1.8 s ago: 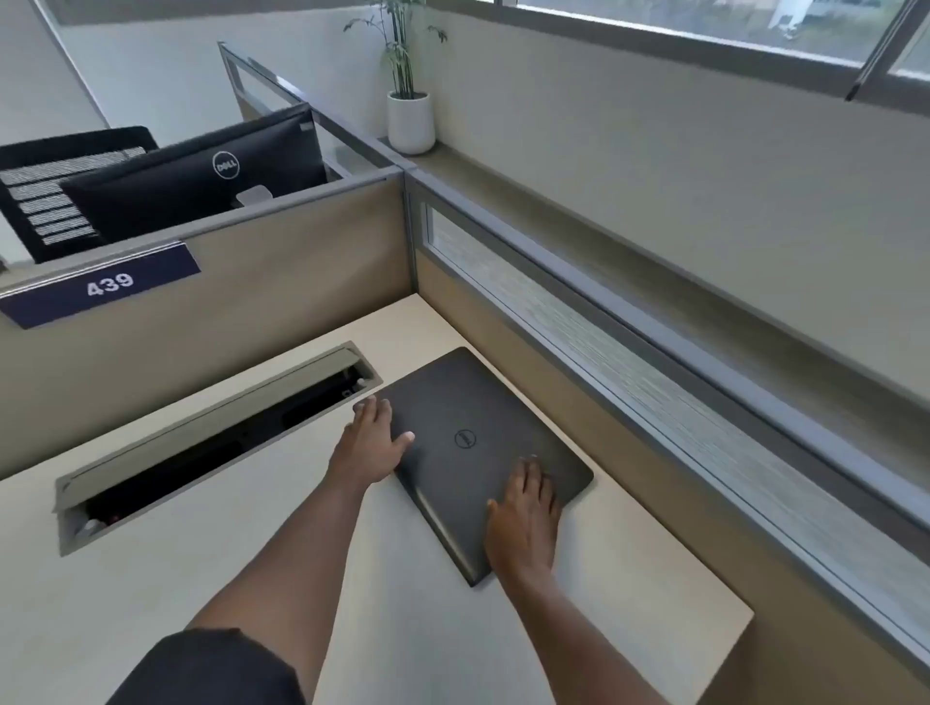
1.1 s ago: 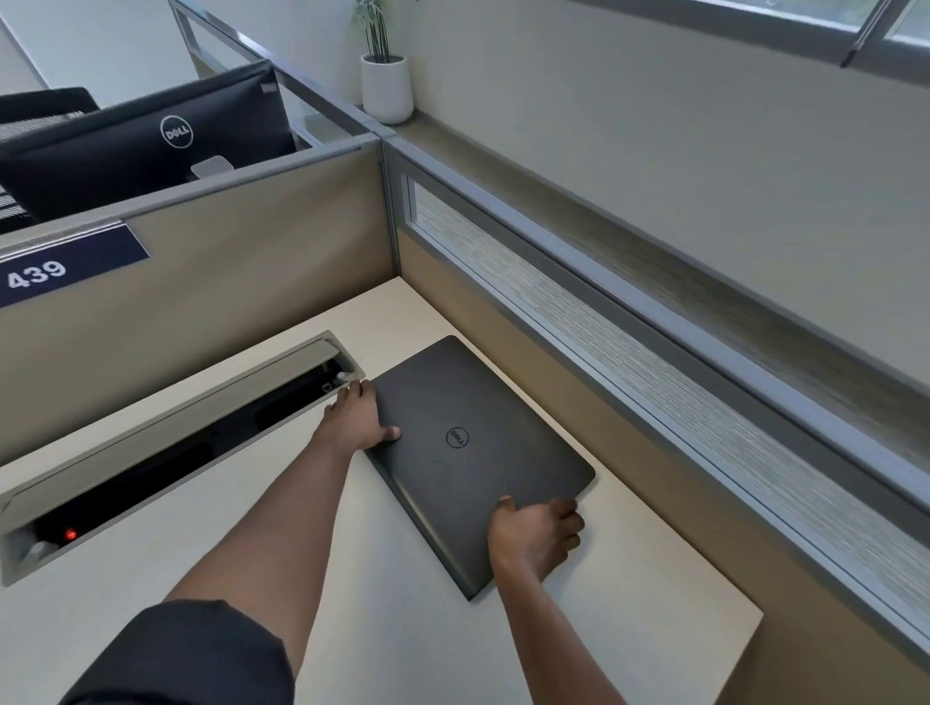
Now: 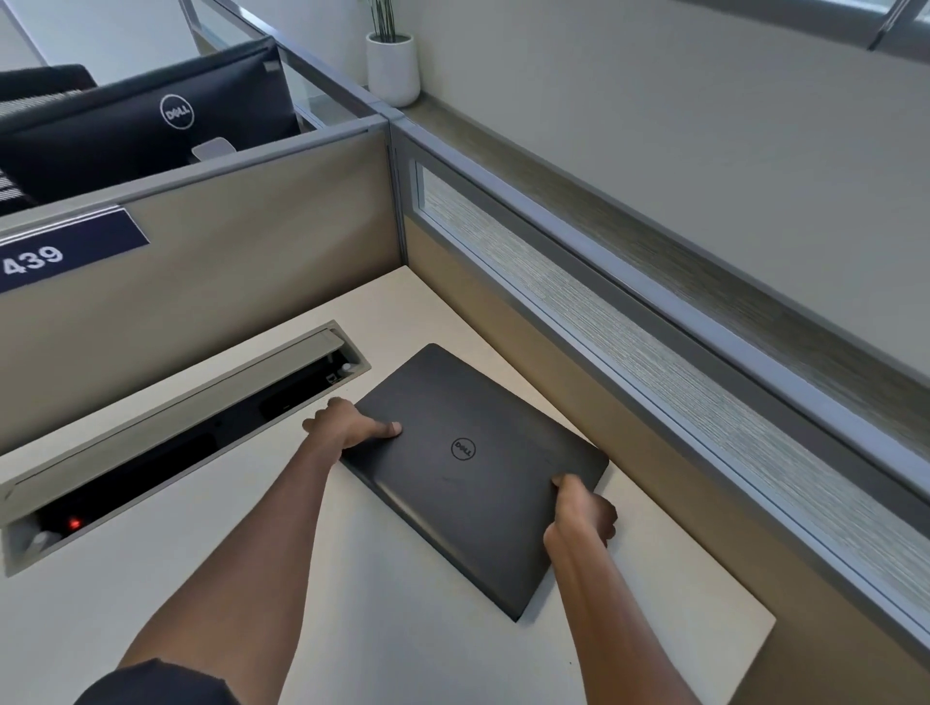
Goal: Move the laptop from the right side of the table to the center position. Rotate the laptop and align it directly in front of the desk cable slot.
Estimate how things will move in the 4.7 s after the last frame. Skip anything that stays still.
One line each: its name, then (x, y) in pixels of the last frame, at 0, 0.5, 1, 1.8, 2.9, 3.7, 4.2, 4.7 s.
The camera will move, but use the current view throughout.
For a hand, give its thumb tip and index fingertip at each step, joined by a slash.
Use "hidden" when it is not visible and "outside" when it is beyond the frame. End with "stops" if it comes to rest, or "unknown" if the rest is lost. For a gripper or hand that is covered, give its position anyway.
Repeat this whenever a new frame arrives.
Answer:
dark grey Dell laptop: (464, 449) (411, 484) (264, 558) (206, 581) stops
left hand: (400, 427)/(345, 417) (323, 502)/(262, 513) (164, 671)/(112, 700) outside outside outside outside (181, 702)/outside
right hand: (553, 479)/(570, 505) (507, 464)/(515, 466) (360, 474)/(368, 475) (292, 479)/(303, 483) (311, 520)/(327, 473) (329, 561)/(335, 505) (291, 561)/(285, 506) (232, 533)/(234, 487)

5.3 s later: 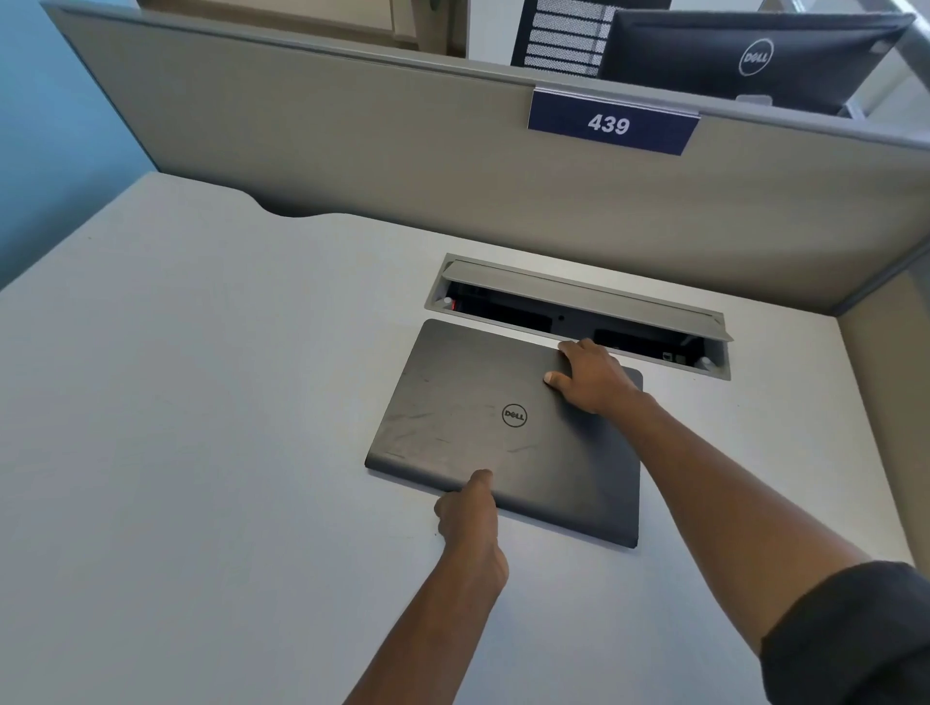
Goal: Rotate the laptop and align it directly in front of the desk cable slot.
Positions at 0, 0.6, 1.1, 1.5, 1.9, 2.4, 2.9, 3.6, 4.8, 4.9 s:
dark grey Dell laptop: (514, 416) (508, 413) (533, 426) (532, 440) (524, 432) (523, 420) (534, 410) stops
left hand: (487, 474)/(473, 489) (479, 478)/(473, 491) (493, 483)/(475, 503) (465, 458)/(451, 465) (466, 395)/(455, 391) (519, 346)/(521, 334) (555, 365)/(560, 344) (551, 371)/(564, 342) (417, 484)/(388, 428) (413, 480)/(389, 430)
right hand: (546, 376)/(563, 355) (535, 371)/(553, 354) (567, 387)/(591, 379) (592, 423)/(622, 422) (590, 461)/(617, 485) (542, 500)/(543, 533) (512, 484)/(500, 520) (503, 478)/(490, 508) (636, 530)/(678, 508) (634, 540)/(670, 506)

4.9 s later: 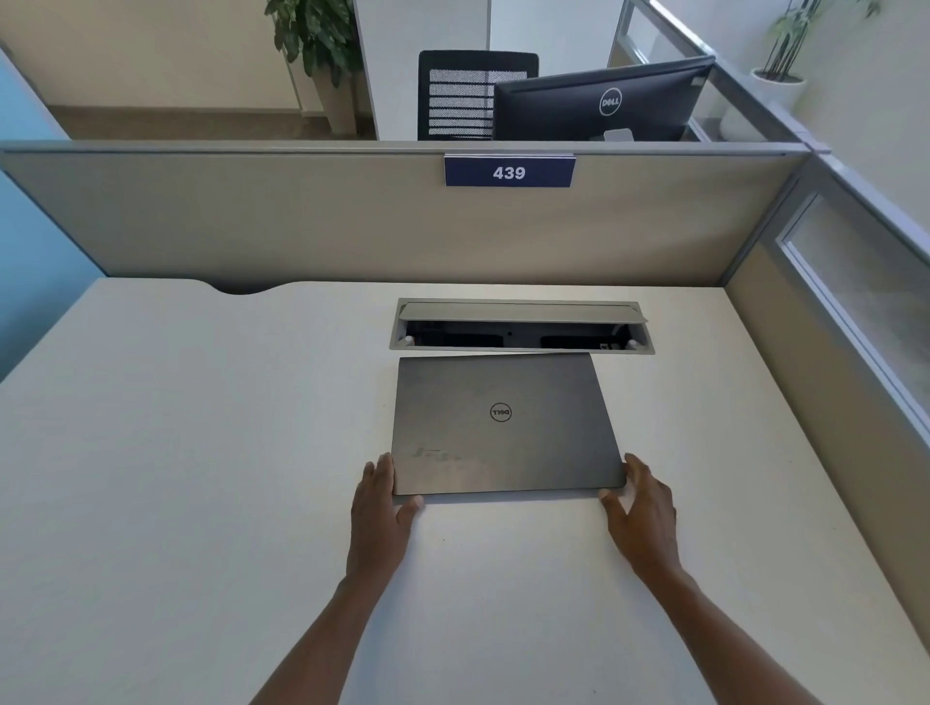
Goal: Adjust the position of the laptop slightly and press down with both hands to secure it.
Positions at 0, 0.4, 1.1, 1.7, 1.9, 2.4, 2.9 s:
left hand: (414, 498)/(382, 459) (409, 495)/(382, 457) (408, 493)/(382, 457) (400, 492)/(382, 466) (399, 492)/(381, 465) (475, 478)/(457, 434) (480, 459)/(468, 423)
right hand: (608, 498)/(630, 463) (610, 496)/(620, 465) (607, 501)/(618, 471) (601, 501)/(623, 474) (601, 503)/(621, 475) (541, 481)/(564, 435) (505, 461)/(521, 423)

